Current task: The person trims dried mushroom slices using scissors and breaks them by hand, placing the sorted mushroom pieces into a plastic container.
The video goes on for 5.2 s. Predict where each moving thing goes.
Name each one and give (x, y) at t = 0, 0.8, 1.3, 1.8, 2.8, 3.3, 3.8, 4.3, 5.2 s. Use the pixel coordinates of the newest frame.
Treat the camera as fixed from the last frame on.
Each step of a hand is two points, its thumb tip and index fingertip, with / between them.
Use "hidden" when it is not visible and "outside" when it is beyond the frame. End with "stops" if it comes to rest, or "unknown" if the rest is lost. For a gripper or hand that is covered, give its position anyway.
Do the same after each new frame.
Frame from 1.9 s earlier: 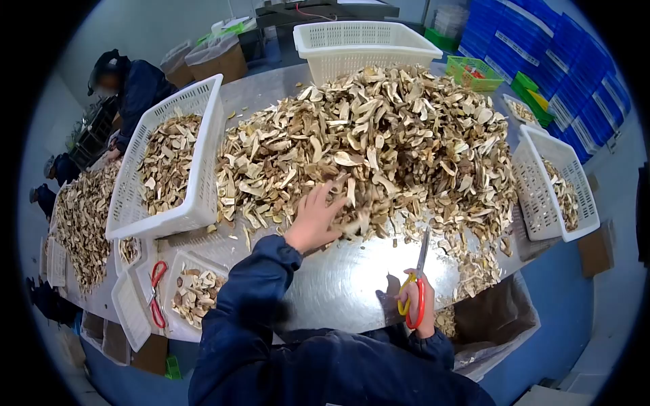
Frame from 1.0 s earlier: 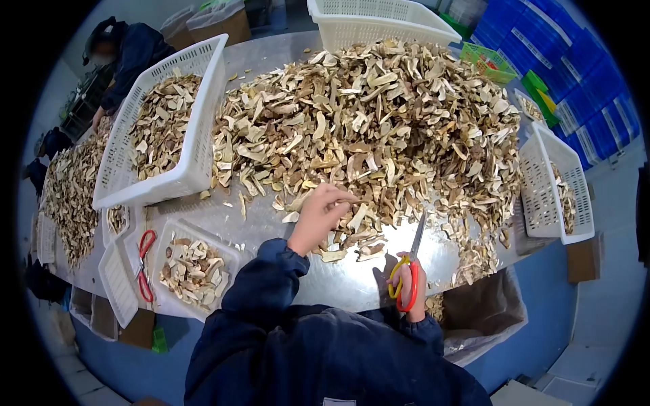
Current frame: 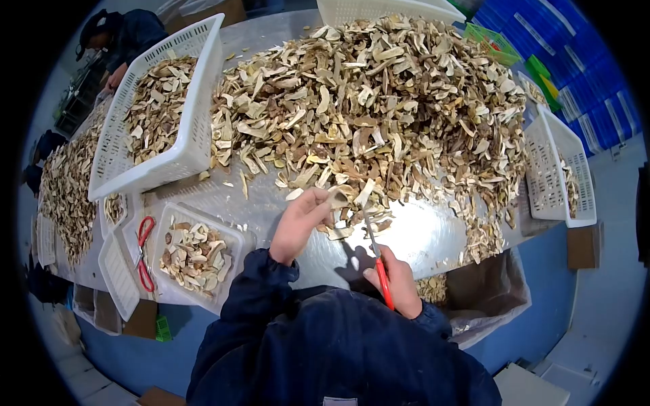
red and yellow scissors: (379, 260) (356, 272) (376, 266) (386, 264) (354, 274) (370, 268) (368, 271) (376, 270) (377, 269)
handful of dried mushroom slices: (338, 199) (324, 224) (302, 183) (309, 202) (322, 241) (324, 240) (326, 238) (285, 230) (322, 217)
left hand: (327, 204)/(332, 203) (320, 234)/(322, 239) (301, 182)/(306, 190) (329, 187)/(323, 180) (324, 250)/(327, 252) (298, 200)/(292, 197) (338, 245)/(336, 241) (286, 223)/(293, 216) (320, 220)/(326, 222)
right hand: (362, 273)/(375, 249) (343, 284)/(359, 272) (364, 278)/(371, 269) (372, 276)/(380, 261) (345, 290)/(356, 274) (356, 284)/(368, 268) (355, 289)/(373, 257) (361, 283)/(376, 267) (362, 285)/(376, 262)

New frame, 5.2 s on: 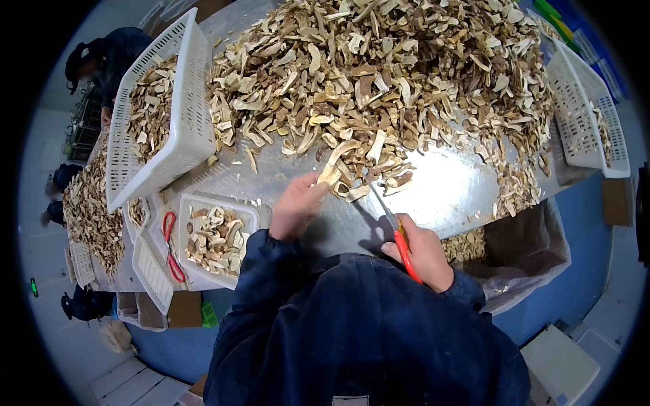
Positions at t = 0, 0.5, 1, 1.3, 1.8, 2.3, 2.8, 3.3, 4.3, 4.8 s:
red and yellow scissors: (397, 229) (385, 237) (410, 221) (410, 222) (410, 218) (416, 222) (407, 207) (416, 223) (393, 224) (395, 223)
handful of dried mushroom slices: (327, 179) (342, 196) (287, 194) (306, 158) (301, 165) (239, 198) (190, 227) hidden hidden hidden
handful of dried mushroom slices: hidden hidden hidden hidden hidden hidden hidden hidden (353, 166) (318, 177)
left hand: (325, 182)/(333, 183) (346, 205)/(349, 199) (284, 182)/(294, 173) (319, 158)/(314, 152) (297, 147)/(309, 142) (329, 146)/(322, 136) (195, 221)/(193, 219) (303, 140)/(297, 129) (332, 168)/(337, 159) (310, 155)/(319, 155)
right hand: (381, 249)/(397, 222) (371, 253)/(388, 232) (394, 235)/(405, 226) (395, 237)/(407, 228) (396, 235)/(409, 226) (402, 231)/(405, 221) (392, 216)/(396, 207) (402, 238)/(410, 225) (377, 247)/(390, 216) (384, 244)/(389, 231)

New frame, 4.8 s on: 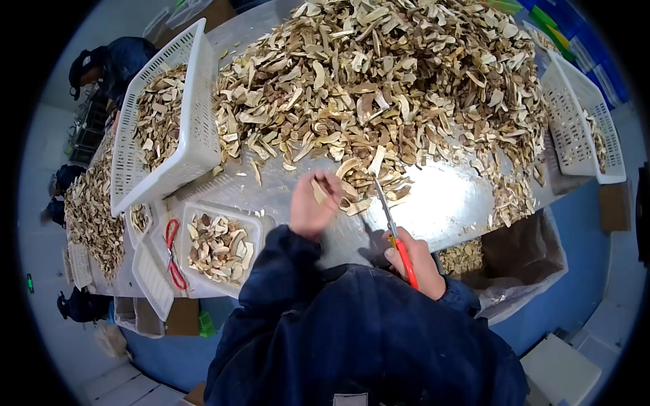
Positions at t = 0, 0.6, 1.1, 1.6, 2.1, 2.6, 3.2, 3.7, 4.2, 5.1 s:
red and yellow scissors: (394, 233) (400, 232) (423, 229) (418, 236) (415, 238) (415, 236) (412, 238) (415, 238) (418, 239) (405, 233)
handful of dried mushroom slices: (321, 190) (336, 159) (325, 197) (307, 157) (312, 170) (320, 162) (317, 175) (322, 164) (334, 176) (362, 203)
left hand: (314, 169)/(323, 169) (331, 164)/(339, 158) (316, 182)/(328, 178) (319, 158)/(316, 150) (318, 149)/(320, 148) (336, 164)/(333, 158) (331, 149)/(331, 154) (327, 147)/(333, 145) (343, 147)/(338, 141) (365, 183)/(367, 175)
right hand: (383, 253)/(389, 242) (388, 253)/(399, 238) (409, 241)/(415, 219) (403, 252)/(414, 224) (400, 254)/(411, 225) (400, 253)/(411, 224) (398, 254)/(409, 226) (400, 253)/(411, 226) (401, 253)/(412, 226) (390, 250)/(412, 217)

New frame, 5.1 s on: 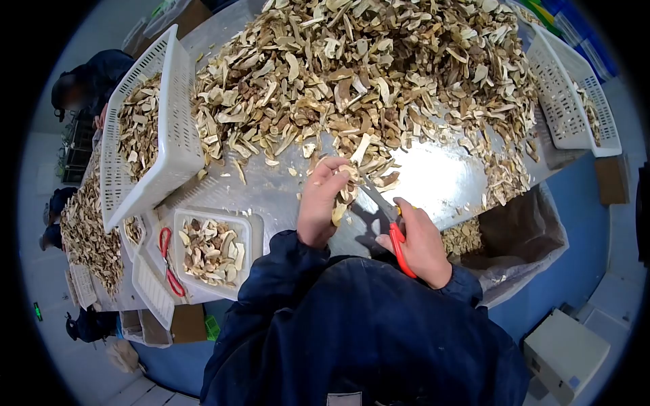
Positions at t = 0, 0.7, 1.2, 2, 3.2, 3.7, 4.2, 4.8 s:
red and yellow scissors: (393, 220) (393, 223) (377, 239) (392, 210) (427, 217) (408, 235) (417, 235) (433, 222)
handful of dried mushroom slices: (344, 193) (343, 203) (338, 199) (210, 253) hidden hidden hidden hidden
pale dried mushroom slice: hidden hidden hidden hidden (361, 165) (372, 214) hidden hidden
left hand: (346, 172)/(348, 163) (334, 170)/(346, 168) (327, 173)/(334, 170) (191, 233)/(191, 225) (360, 182)/(359, 174) (363, 220)/(367, 213) (361, 213)/(368, 216) (383, 172)/(382, 167)
right hand: (379, 239)/(400, 203) (377, 244)/(394, 217) (371, 263)/(375, 236) (414, 212)/(363, 210) (441, 211)/(399, 218) (399, 260)/(410, 224) (405, 248)/(412, 237) (422, 234)/(422, 228)

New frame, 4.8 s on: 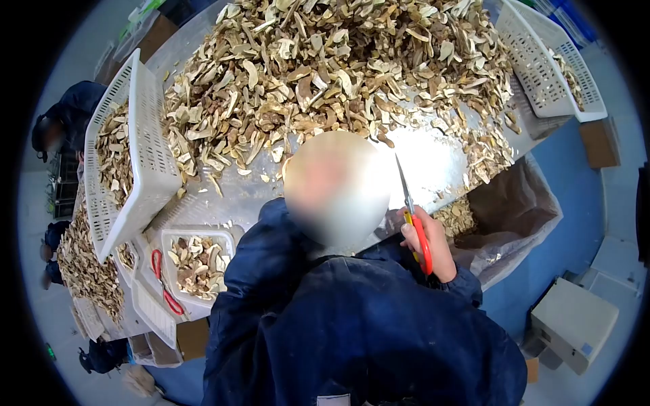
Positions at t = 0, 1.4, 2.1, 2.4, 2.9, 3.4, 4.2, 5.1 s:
red and yellow scissors: (411, 211) (385, 224) (409, 210) (410, 210) (385, 224) (382, 220) (390, 213) (374, 220)
pale dried mushroom slice: hidden (341, 186) (314, 193) hidden hidden hidden hidden hidden
long pale dried mushroom slice: hidden hidden (359, 178) (368, 174) (337, 157) (346, 177) hidden hidden
left hand: (352, 166)/(351, 162) (348, 184)/(346, 176) (324, 163)/(327, 160) (362, 180)/(357, 170) (327, 163)/(330, 146) (344, 186)/(340, 168) (311, 197)/(307, 187) (296, 199)/(306, 184)
right hand: (400, 224)/(401, 218) (369, 243)/(382, 211) (397, 223)/(399, 218) (398, 224)/(402, 219) (372, 248)/(382, 224) (375, 233)/(369, 230) (381, 224)/(375, 220) (363, 245)/(374, 220)

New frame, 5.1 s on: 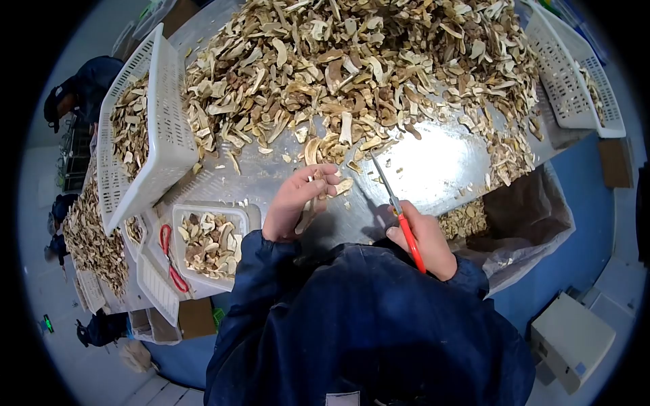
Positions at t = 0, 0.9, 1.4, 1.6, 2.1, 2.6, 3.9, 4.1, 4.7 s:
red and yellow scissors: (397, 209) (395, 225) (391, 225) (395, 226) (405, 210) (395, 227) (407, 216) (409, 213) (436, 200)
brown-edged dried mushroom slice: (342, 187) (348, 186) (345, 196) (353, 196) (297, 184) hidden hidden hidden hidden
left hand: (320, 180)/(330, 167) (340, 193)/(345, 184) (351, 196)/(352, 195) (352, 197)/(356, 191) (303, 191)/(310, 177) (337, 198)/(345, 191) (343, 197)/(339, 180) (342, 185)/(341, 180) (381, 236)/(390, 217)
right hand: (384, 234)/(397, 210) (386, 248)/(397, 224) (381, 250)/(390, 218) (384, 245)/(394, 226) (393, 229)/(404, 218) (382, 250)/(394, 211) (394, 236)/(409, 213) (396, 234)/(411, 211) (420, 212)/(434, 204)

